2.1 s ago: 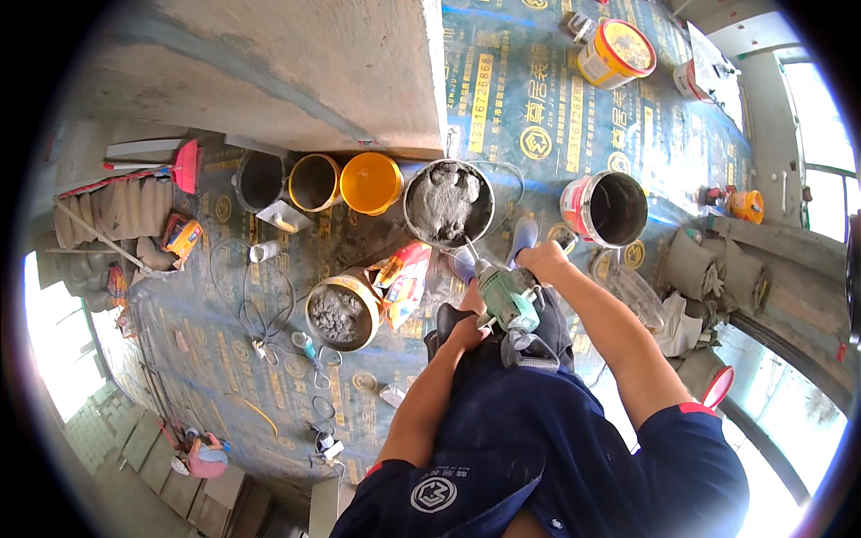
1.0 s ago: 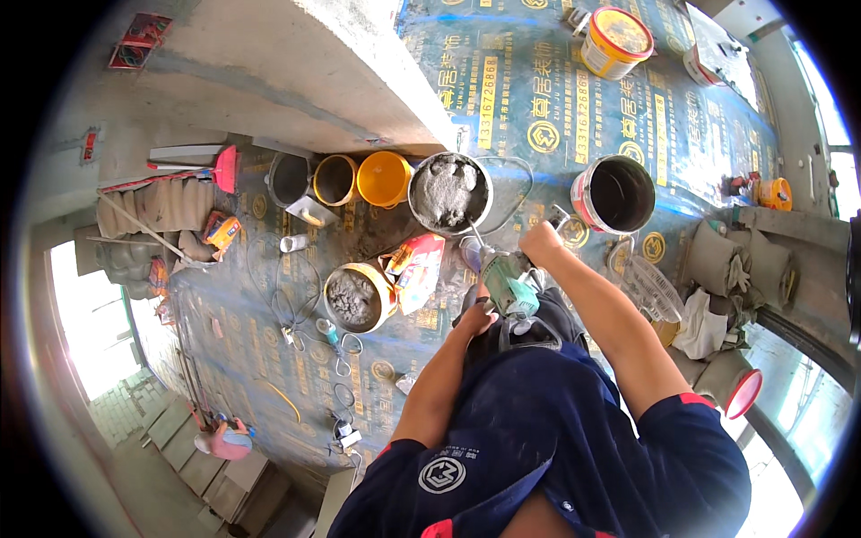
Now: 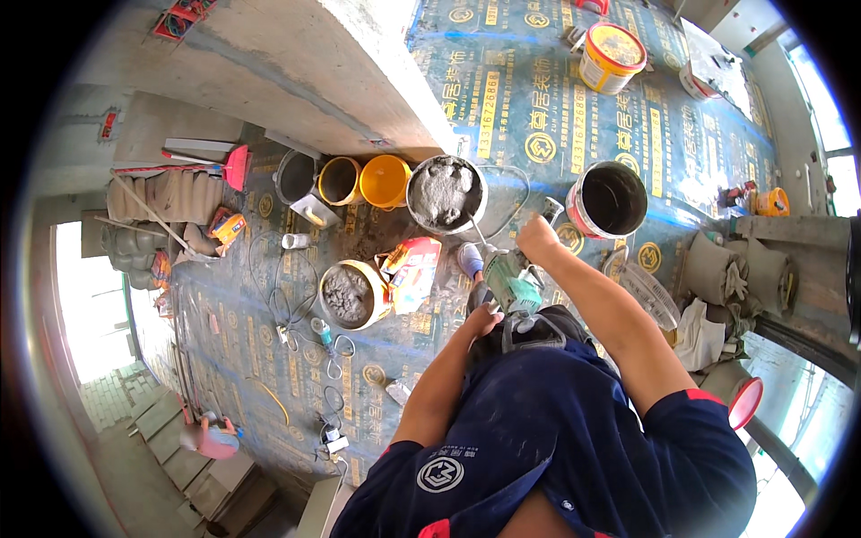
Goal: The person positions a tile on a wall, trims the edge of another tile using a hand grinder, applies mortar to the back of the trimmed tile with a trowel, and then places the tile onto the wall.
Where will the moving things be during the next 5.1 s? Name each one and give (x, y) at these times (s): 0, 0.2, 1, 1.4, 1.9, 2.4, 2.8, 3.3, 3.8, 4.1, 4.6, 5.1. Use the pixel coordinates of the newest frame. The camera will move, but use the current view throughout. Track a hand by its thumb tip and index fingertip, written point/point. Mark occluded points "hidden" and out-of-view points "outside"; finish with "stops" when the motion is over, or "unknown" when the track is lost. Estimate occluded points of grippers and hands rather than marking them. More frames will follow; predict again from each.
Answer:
green electric mortar mixer: (511, 282) (511, 282) (508, 282) (515, 282) (501, 281) (516, 281) (506, 281) (506, 279) (509, 270) (505, 258) (488, 259) (493, 260)
left hand: (503, 315)/(500, 310) (503, 315)/(500, 309) (499, 314)/(498, 304) (509, 315)/(510, 302) (493, 313)/(495, 302) (507, 312)/(505, 304) (497, 299)/(508, 297) (501, 305)/(505, 295) (494, 304)/(494, 299) (482, 296)/(473, 290) (461, 292)/(454, 286) (470, 291)/(465, 283)
right hand: (529, 247)/(530, 246) (530, 248)/(530, 246) (523, 248)/(525, 247) (530, 246)/(533, 246) (515, 247)/(517, 243) (529, 245)/(532, 243) (515, 243)/(517, 241) (521, 239)/(523, 239) (537, 231)/(537, 232) (537, 224)/(535, 224) (523, 231)/(519, 229) (517, 229)/(517, 231)

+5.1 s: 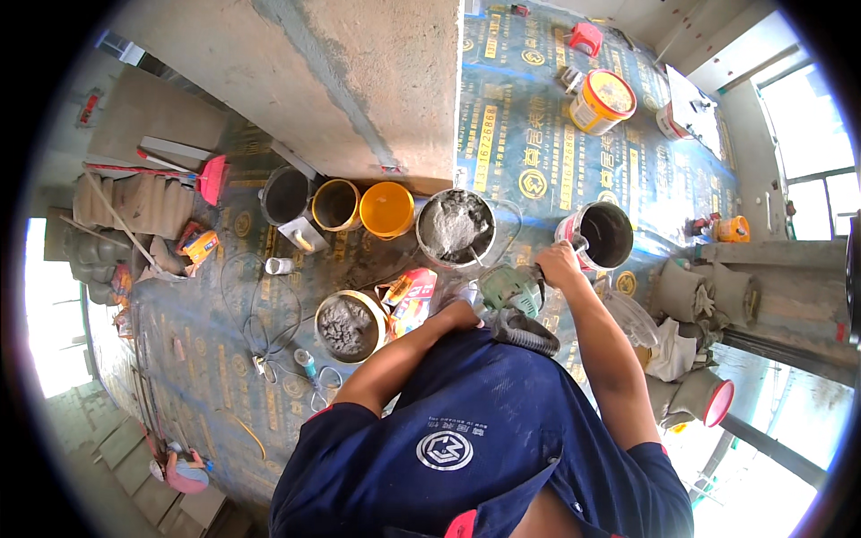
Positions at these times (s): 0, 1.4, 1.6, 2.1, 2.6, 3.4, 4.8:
green electric mortar mixer: (510, 293) (499, 285) (503, 285) (504, 285) (504, 282) (500, 279) (517, 292)
left hand: (480, 322)/(471, 314) (471, 324)/(479, 322) (478, 323)/(485, 321) (478, 324)/(495, 323) (490, 323)/(492, 312) (486, 320)/(490, 306) (489, 327)/(478, 323)
right hand: (544, 267)/(543, 269) (524, 247)/(523, 248) (529, 249)/(530, 251) (529, 247)/(529, 249) (526, 243)/(525, 244) (525, 239)/(523, 240) (551, 261)/(548, 261)

